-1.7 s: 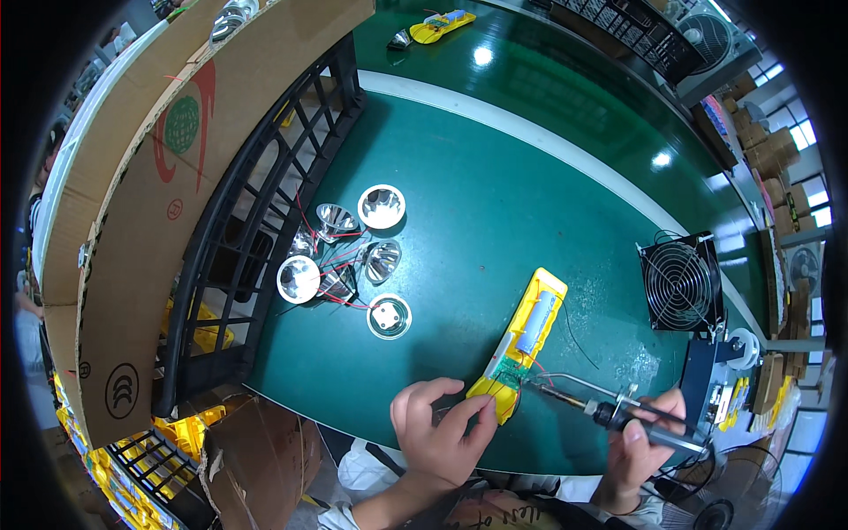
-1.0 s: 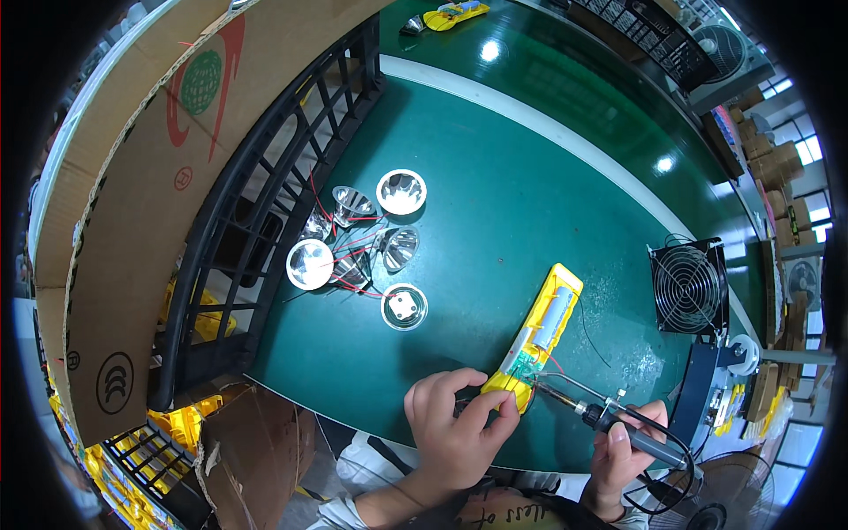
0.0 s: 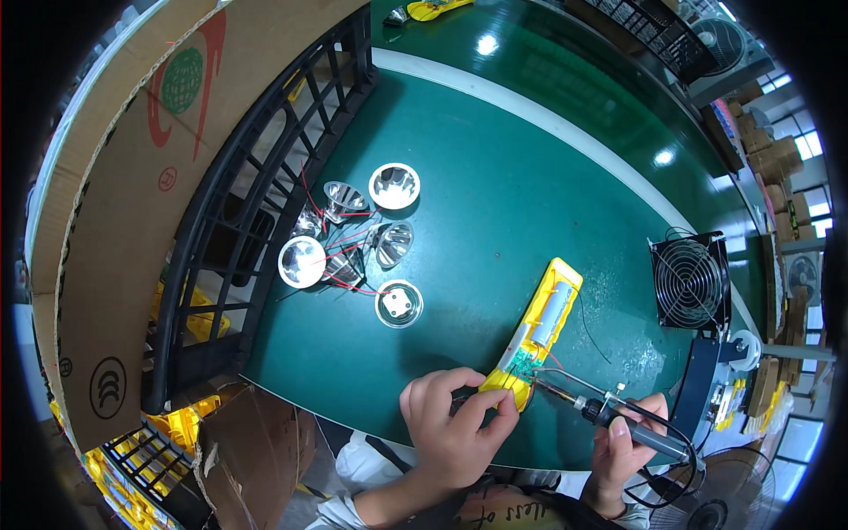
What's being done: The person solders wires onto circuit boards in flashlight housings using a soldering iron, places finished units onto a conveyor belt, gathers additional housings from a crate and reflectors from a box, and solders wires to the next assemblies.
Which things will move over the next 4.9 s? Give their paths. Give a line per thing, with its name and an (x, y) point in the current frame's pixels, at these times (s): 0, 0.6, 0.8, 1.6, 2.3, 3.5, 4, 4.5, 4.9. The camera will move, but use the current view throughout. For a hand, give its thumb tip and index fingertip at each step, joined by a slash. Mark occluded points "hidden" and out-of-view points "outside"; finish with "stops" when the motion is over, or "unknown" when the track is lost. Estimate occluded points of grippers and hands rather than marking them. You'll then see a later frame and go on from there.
soldering iron: (612, 419) (612, 420) (612, 421) (656, 418) (654, 359) hidden (675, 364) (684, 386) (682, 390)
yellow flashlight housing: (534, 334) (534, 334) (534, 334) (535, 337) (504, 32) (484, 11) stops
yellow flashlight housing: hidden hidden hidden hidden hidden (117, 476) (471, 366) (526, 349) (526, 349)
left hand: (498, 400)/(499, 395) (498, 401)/(497, 396) (497, 400)/(497, 395) (499, 415)/(489, 392) (498, 55)/(481, 39) (137, 480)/(126, 486) (475, 413)/(429, 364) (361, 301)/(352, 304) (371, 284)/(372, 290)
right hand: (618, 418)/(630, 413) (614, 420)/(629, 414) (618, 420)/(632, 414) (668, 421)/(671, 413) (668, 375)/(659, 378) (663, 352)/(657, 344) (684, 368)/(680, 368) (688, 387)/(689, 387) (690, 393)/(684, 394)

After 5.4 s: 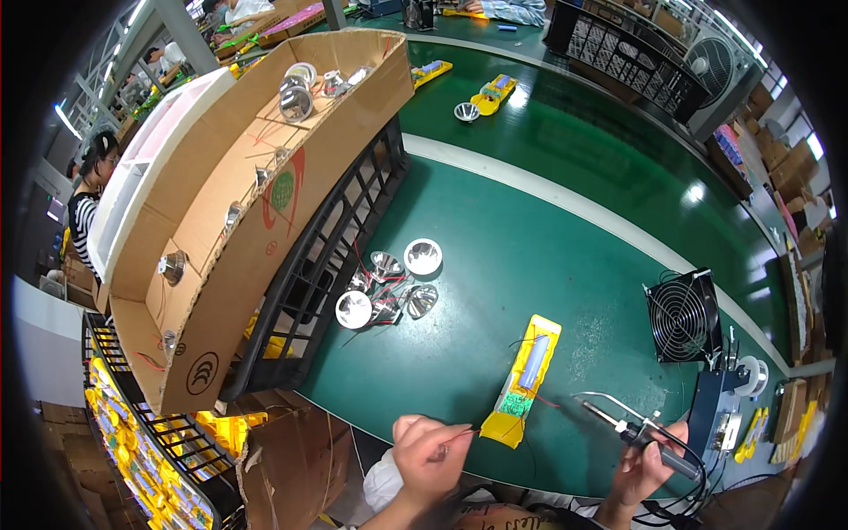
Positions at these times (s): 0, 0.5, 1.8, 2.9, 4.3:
soldering iron: (641, 439) (605, 437) (599, 435) stops
left hand: (466, 432)/(466, 429) (490, 435)/(492, 431) (497, 440)/(497, 436) (493, 438)/(494, 433) (501, 435)/(499, 435)
right hand: (654, 441)/(658, 436) (616, 434)/(626, 433) (607, 432)/(617, 430) (606, 436)/(621, 432) (609, 439)/(621, 434)

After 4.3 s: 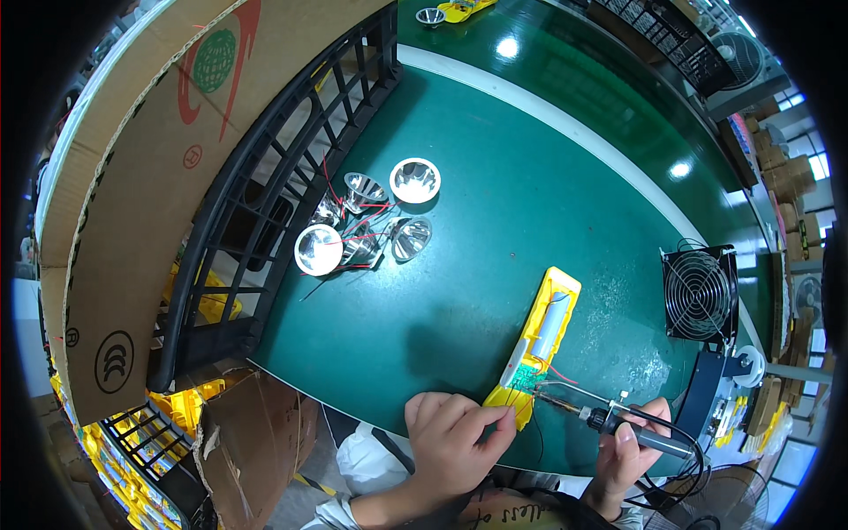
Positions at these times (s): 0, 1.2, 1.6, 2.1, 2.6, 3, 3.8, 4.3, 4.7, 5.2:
soldering iron: (615, 424) (616, 423) (615, 423) (623, 425) (625, 430) (651, 424) (639, 362) hidden hidden hidden
yellow flashlight housing: (535, 347) (535, 347) (535, 347) (535, 347) (535, 347) (545, 345) (524, 26) outside stops
right hand: (627, 424)/(636, 417) (627, 423)/(636, 416) (630, 423)/(637, 415) (637, 423)/(646, 421) (640, 431)/(646, 423) (665, 425)/(662, 418) (653, 390)/(649, 387) (664, 375)/(661, 365) (621, 357)/(619, 344) (621, 336)/(619, 324)

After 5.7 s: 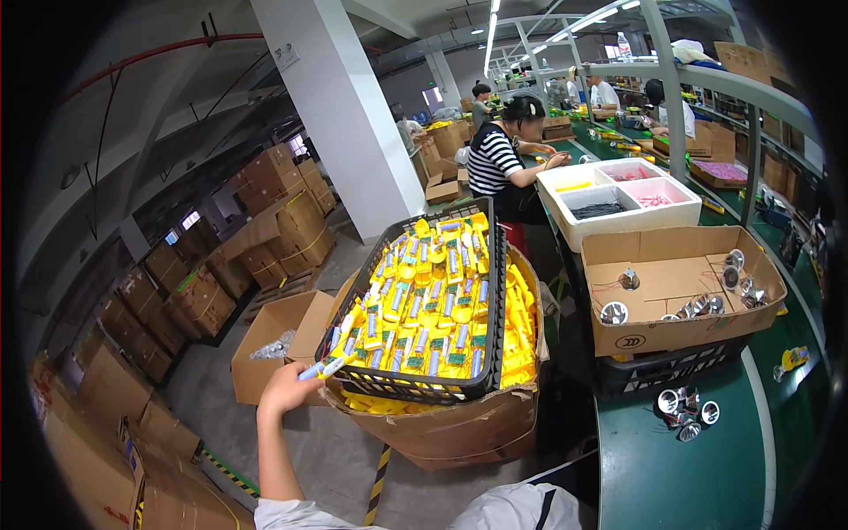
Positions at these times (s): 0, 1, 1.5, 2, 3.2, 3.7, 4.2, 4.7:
yellow flashlight housing: (322, 368) (669, 526) (690, 502) stops
left hand: (321, 382)/(309, 375) (675, 515)/(692, 520) (658, 525)/(683, 486) (654, 435)/(657, 425) (653, 503)/(660, 499) stops

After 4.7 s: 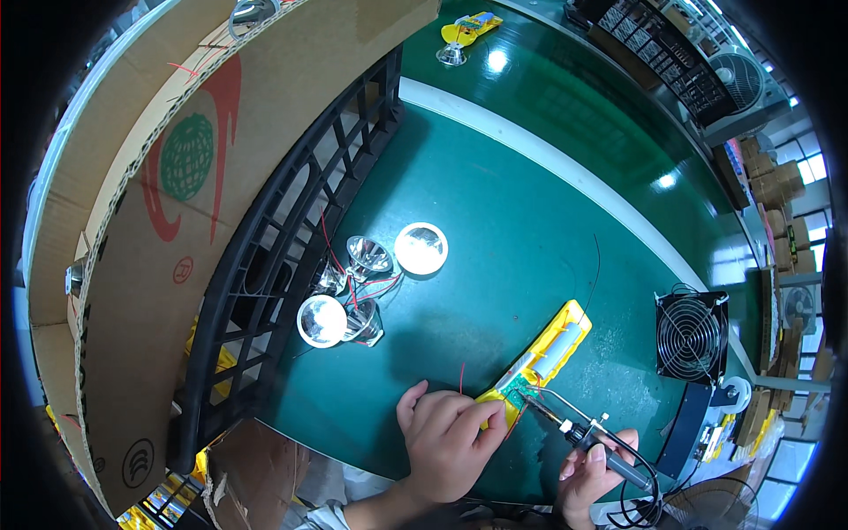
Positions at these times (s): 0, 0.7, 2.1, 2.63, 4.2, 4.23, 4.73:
soldering iron: (590, 443) (590, 444) (621, 449) (613, 437) (609, 438) (609, 438) (613, 445)
right hand: (600, 444)/(607, 442) (600, 446)/(606, 441) (634, 452)/(631, 448) (626, 437)/(627, 434) (622, 439)/(629, 437) (624, 439)/(630, 436) (628, 445)/(630, 442)

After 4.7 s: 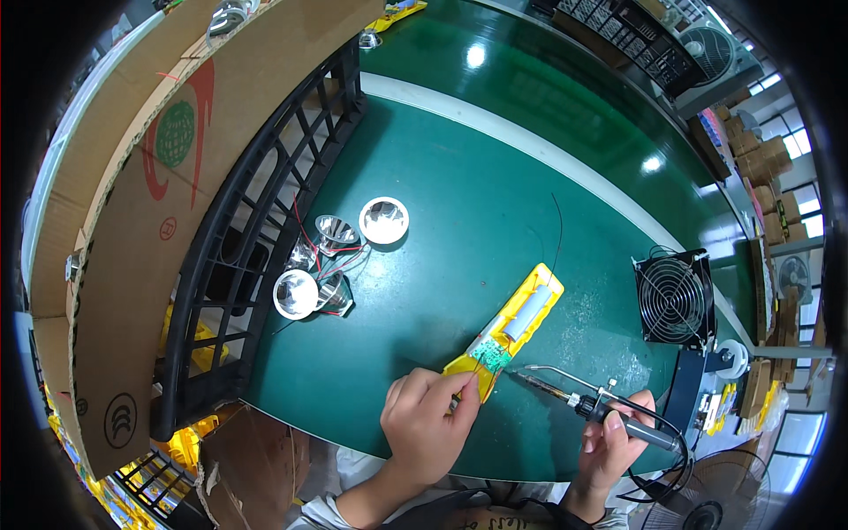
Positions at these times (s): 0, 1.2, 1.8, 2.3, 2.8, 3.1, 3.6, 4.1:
soldering iron: (602, 412) (620, 397) (607, 366) (609, 360) (613, 352) (615, 347) (641, 404) (645, 407)
yellow flashlight housing: (507, 331) (488, 106) (475, 32) stops
yellow flashlight housing: hidden hidden hidden hidden outside hidden (486, 418) (523, 355)
silver reflector with wires: (453, 401) (464, 164) (480, 63) (454, 57) stops
left hand: (467, 383)/(465, 378) (454, 122)/(446, 122) (484, 75)/(464, 54) (174, 528)/(173, 523) outside unknown
right hand: (616, 410)/(620, 409) (624, 400)/(620, 403) (632, 386)/(625, 393) (645, 389)/(636, 371) (657, 395)/(643, 379) (629, 349)/(625, 353) (644, 405)/(641, 403) (651, 411)/(645, 410)

